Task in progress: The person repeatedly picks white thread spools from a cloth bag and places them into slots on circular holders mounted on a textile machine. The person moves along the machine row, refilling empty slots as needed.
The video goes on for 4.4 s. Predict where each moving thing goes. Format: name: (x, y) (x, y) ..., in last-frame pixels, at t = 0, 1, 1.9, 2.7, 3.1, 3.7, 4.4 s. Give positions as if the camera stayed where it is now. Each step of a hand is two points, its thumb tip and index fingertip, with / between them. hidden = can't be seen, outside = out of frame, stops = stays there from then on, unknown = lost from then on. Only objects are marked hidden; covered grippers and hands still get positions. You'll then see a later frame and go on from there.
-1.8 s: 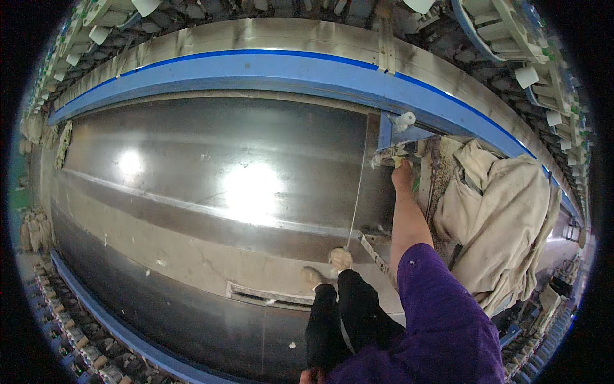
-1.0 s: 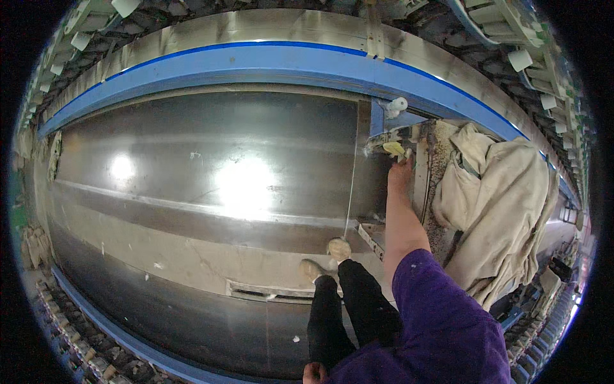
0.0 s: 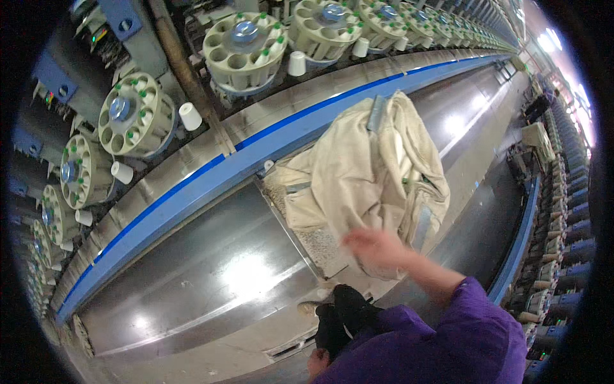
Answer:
beige cloth bag of spools: (382, 178) (403, 158) (363, 89) stops
bunch of white thread spools: hidden (380, 160) (469, 145) (443, 91) (416, 43) (406, 37) (390, 27)
left hand: (325, 353)/(323, 354) (403, 152)/(398, 138) (406, 151)/(384, 135) (433, 59)/(429, 63) (417, 22)/(413, 20) (418, 19)/(400, 11) (387, 4)/(385, 3)
right hand: (356, 249)/(351, 243) (418, 164)/(411, 158) (473, 125)/(470, 132) (465, 79)/(469, 95) (473, 43)/(476, 47) (436, 40)/(421, 50) (419, 35)/(418, 37)

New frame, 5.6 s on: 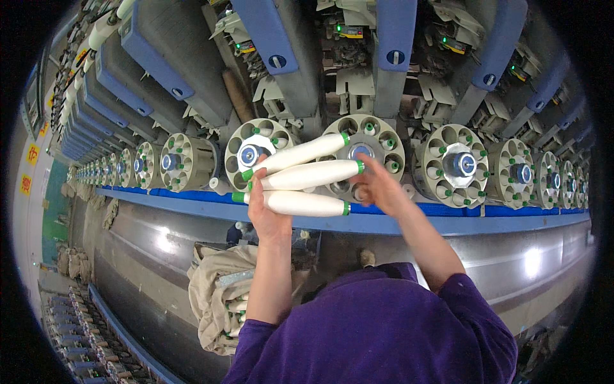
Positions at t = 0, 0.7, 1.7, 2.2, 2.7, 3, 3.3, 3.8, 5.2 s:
beige cloth bag of spools: (225, 296) (225, 296) (225, 296) (234, 308) (240, 306) (243, 308) (224, 309) (142, 244) (142, 244)
bunch of white thread spools: (305, 176) (305, 161) (334, 168) hidden hidden hidden hidden hidden hidden
bunch of white thread spools: hidden hidden hidden hidden (270, 310) (269, 311) (260, 309) (245, 291) (191, 184)
metal trolley: (293, 252) (293, 252) (293, 252) (293, 252) (182, 301) (199, 234) stops
left hand: (253, 180)/(265, 170) (301, 153)/(299, 150) (281, 245)/(260, 238) (297, 290)/(295, 290) (249, 320)/(243, 329) (238, 341)/(246, 341) (219, 316)/(213, 313) (239, 296)/(236, 284) (169, 185)/(176, 177)
right hand: (380, 153)/(362, 159) (359, 162)/(356, 172) (376, 136)/(375, 132) (303, 198)/(297, 193) (285, 308)/(282, 293) (281, 310)/(279, 297) (275, 306)/(276, 296) (243, 286)/(235, 276) (289, 141)/(287, 151)

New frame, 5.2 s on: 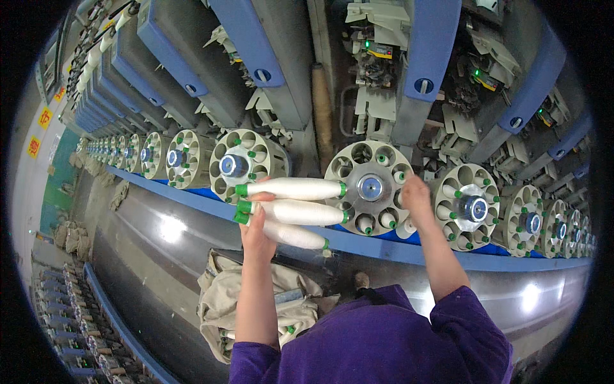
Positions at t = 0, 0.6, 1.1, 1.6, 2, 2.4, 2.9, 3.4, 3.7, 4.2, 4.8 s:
beige cloth bag of spools: (259, 309) (259, 309) (259, 309) (259, 309) (259, 309) (234, 306) (240, 312) (216, 319) (190, 293) (181, 273) (181, 273)
bunch of white thread spools: (293, 211) (329, 193) (282, 215) (341, 204) (341, 204) (341, 204) hidden hidden hidden hidden hidden
metal trolley: (254, 255) (254, 255) (254, 255) (254, 255) (254, 255) (254, 255) (172, 293) (150, 212) stops
left hand: (262, 209)/(270, 197) (330, 198)/(334, 174) (249, 194)/(242, 177) (393, 213)/(393, 217) (309, 193)/(303, 184) (232, 336)/(219, 350) (233, 350)/(237, 365) (209, 355)/(200, 350) (173, 345)/(164, 327) (203, 326)/(191, 323) (216, 301)/(215, 293)
right hand: (407, 175)/(401, 185) (437, 161)/(435, 191) (387, 193)/(384, 203) (402, 154)/(406, 176) (380, 187)/(380, 182) (343, 219)/(339, 211) (219, 308)/(198, 289) (206, 275)/(201, 265) (206, 237)/(205, 228) (217, 287)/(212, 270) (216, 288)/(225, 279)

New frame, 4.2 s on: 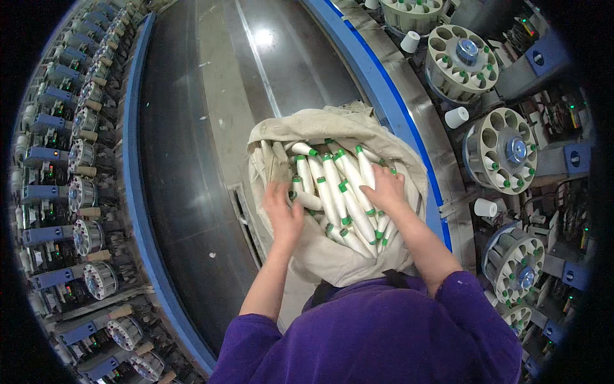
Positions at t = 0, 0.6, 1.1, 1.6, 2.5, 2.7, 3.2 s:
bunch of white thread spools: (363, 180) (376, 193) (386, 222) (502, 128) (502, 105) (505, 119) (472, 97)
left hand: (294, 204)/(283, 188) (333, 188)/(341, 180) (412, 189)/(406, 194) (489, 83)/(496, 89) (496, 85)/(497, 87) (503, 109)/(509, 103) (463, 53)/(461, 45)
right hand: (364, 185)/(376, 164) (377, 195)/(377, 186) (388, 240)/(383, 237) (539, 205)/(532, 214) (540, 183)/(533, 185) (551, 174)/(545, 178) (502, 151)/(490, 157)

